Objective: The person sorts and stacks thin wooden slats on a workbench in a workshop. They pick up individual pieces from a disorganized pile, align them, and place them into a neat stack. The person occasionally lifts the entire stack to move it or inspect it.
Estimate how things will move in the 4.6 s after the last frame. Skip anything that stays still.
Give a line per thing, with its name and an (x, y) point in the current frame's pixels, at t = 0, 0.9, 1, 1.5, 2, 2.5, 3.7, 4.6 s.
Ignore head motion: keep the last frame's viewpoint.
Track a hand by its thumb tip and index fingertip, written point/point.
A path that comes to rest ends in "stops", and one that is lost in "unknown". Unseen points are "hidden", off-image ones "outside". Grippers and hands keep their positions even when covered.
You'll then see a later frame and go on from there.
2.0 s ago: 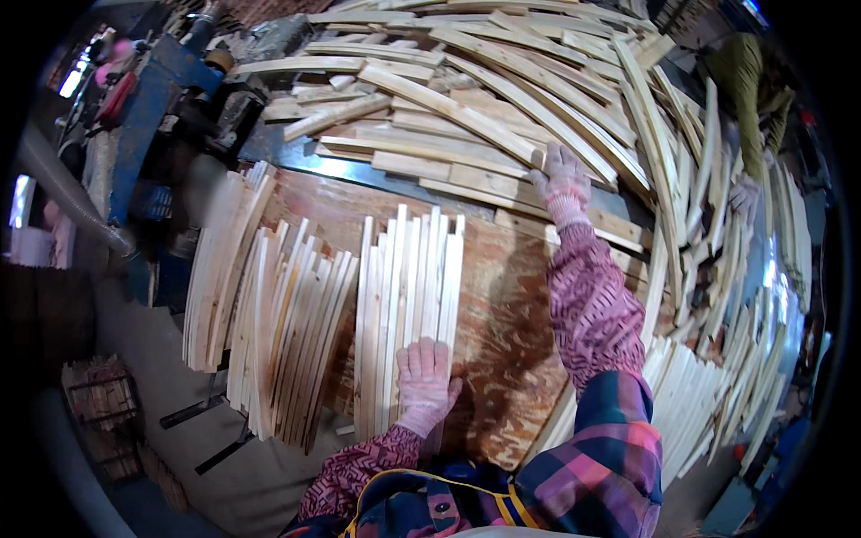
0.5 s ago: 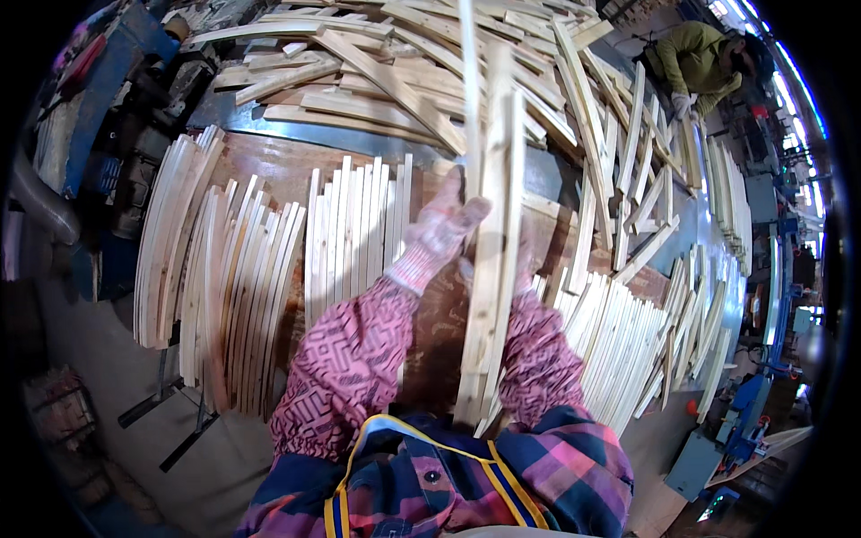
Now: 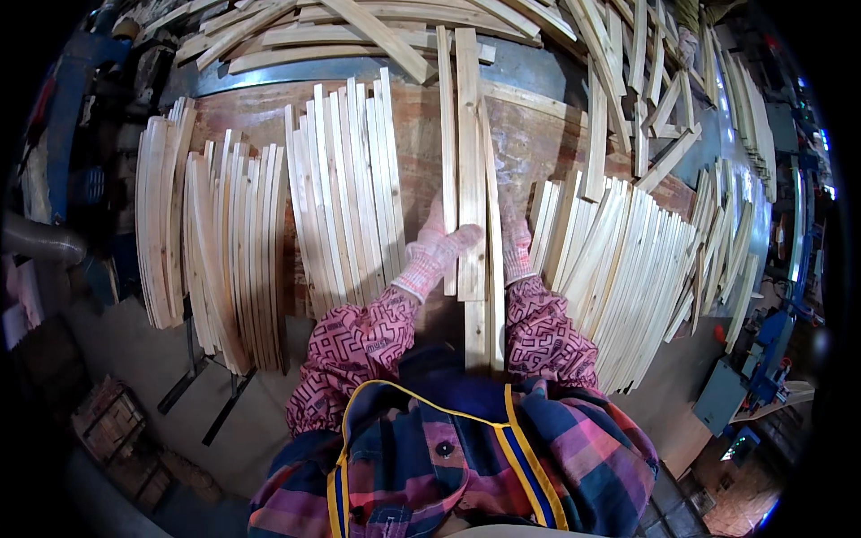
small bunch of wooden slats: (471, 188) (469, 253) (478, 249) (432, 220) hidden hidden hidden hidden
wide stack of aligned pale slats: (347, 195) (347, 195) (347, 195) (364, 225) (371, 224) (363, 228) (397, 209) (398, 241)
pale wooden slat: (588, 256) (588, 256) (588, 256) (588, 256) (569, 297) (487, 271) hidden hidden
left hand: (476, 232)/(448, 190) (472, 305)/(436, 252) (480, 325)/(445, 266) (309, 235)/(288, 215) (306, 223)/(286, 205) (473, 301)/(477, 276) (341, 254)/(311, 226) (321, 203)/(298, 182)
right hand: (491, 201)/(485, 189) (466, 240)/(490, 216) (476, 238)/(492, 214) (417, 208)/(441, 187) (556, 302)/(591, 290) (516, 254)/(515, 238) (597, 152)/(624, 147) (487, 211)/(497, 191)

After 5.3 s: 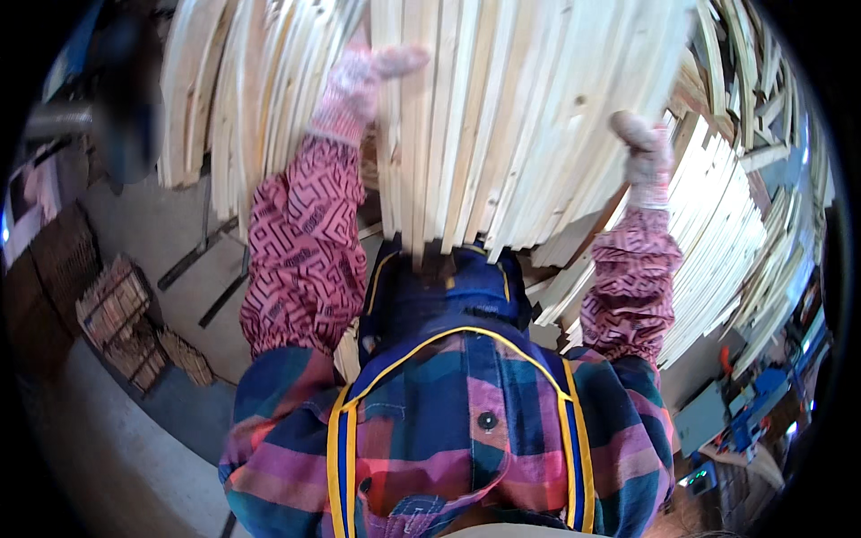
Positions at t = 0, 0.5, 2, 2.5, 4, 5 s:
wide stack of aligned pale slats: (504, 108) hidden (489, 140) (494, 179) (733, 233) (733, 233)
pale wooden slat: hidden hidden hidden (731, 40) (731, 40) outside

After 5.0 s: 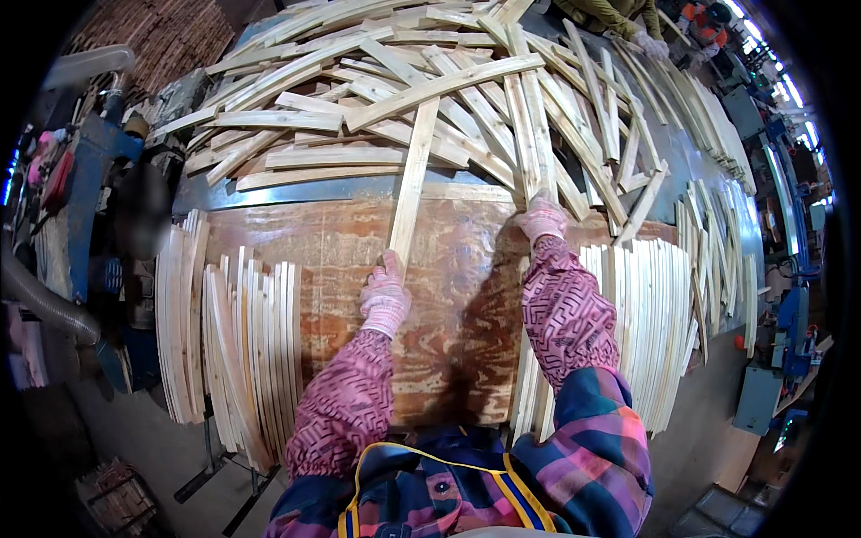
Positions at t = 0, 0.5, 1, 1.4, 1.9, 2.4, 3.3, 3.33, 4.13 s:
pale wooden slat: (413, 182) (388, 213) (305, 277) stops
pale wooden slat: (522, 128) (401, 220) (314, 280) stops
pale wooden slat: (444, 85) (444, 85) (397, 89) (353, 232) (325, 278) stops
curved wooden slat: hidden hidden hidden (380, 131) (388, 209) (309, 329) (298, 328) stops
pale wooden slat: hidden hidden hidden hidden (432, 125) (389, 108) (340, 288) (341, 293) (334, 269)
flat pale wooden slat: hidden hidden hidden hidden hidden (412, 98) (377, 151) (374, 155) (359, 201)
long curved wooden slat: (592, 87) (592, 87) (592, 87) (592, 87) (592, 87) (592, 87) (592, 87) (592, 87) (529, 94)
left hand: (402, 292)/(386, 255) (411, 308)/(394, 279) (363, 350)/(322, 327) (371, 327)/(341, 294) (415, 276)/(408, 269) (325, 416)/(304, 396) (375, 379)/(351, 354) (374, 387)/(347, 361) (387, 251)/(390, 246)
right hand: (521, 208)/(542, 196) (418, 263)/(418, 257) (383, 105)/(395, 112) (408, 124)/(409, 110) (417, 181)/(422, 164) (462, 158)/(463, 148) (436, 201)/(447, 203) (432, 199)/(445, 196) (530, 174)/(555, 159)

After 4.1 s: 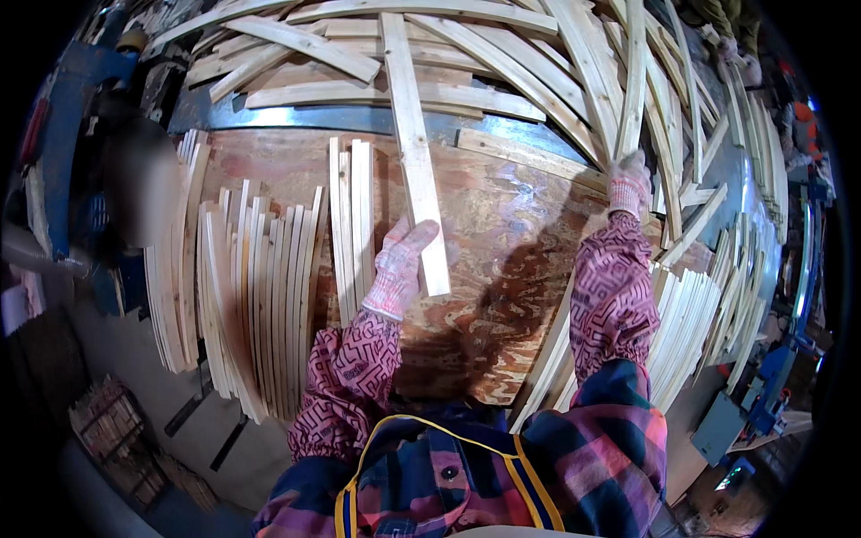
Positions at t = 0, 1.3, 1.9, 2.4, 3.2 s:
long curved wooden slat: (634, 74) (254, 316) hidden hidden hidden
narrow stack of curved slats: (175, 256) (175, 256) (187, 225) (195, 231) (191, 263)
left hand: (437, 221)/(440, 211) (283, 349)/(285, 326) (185, 301)/(150, 277) (186, 290)/(152, 260) (144, 323)/(105, 299)
right hand: (609, 161)/(637, 153) (396, 336)/(396, 323) (419, 226)/(417, 213) (196, 285)/(194, 282) (194, 280)/(197, 273)

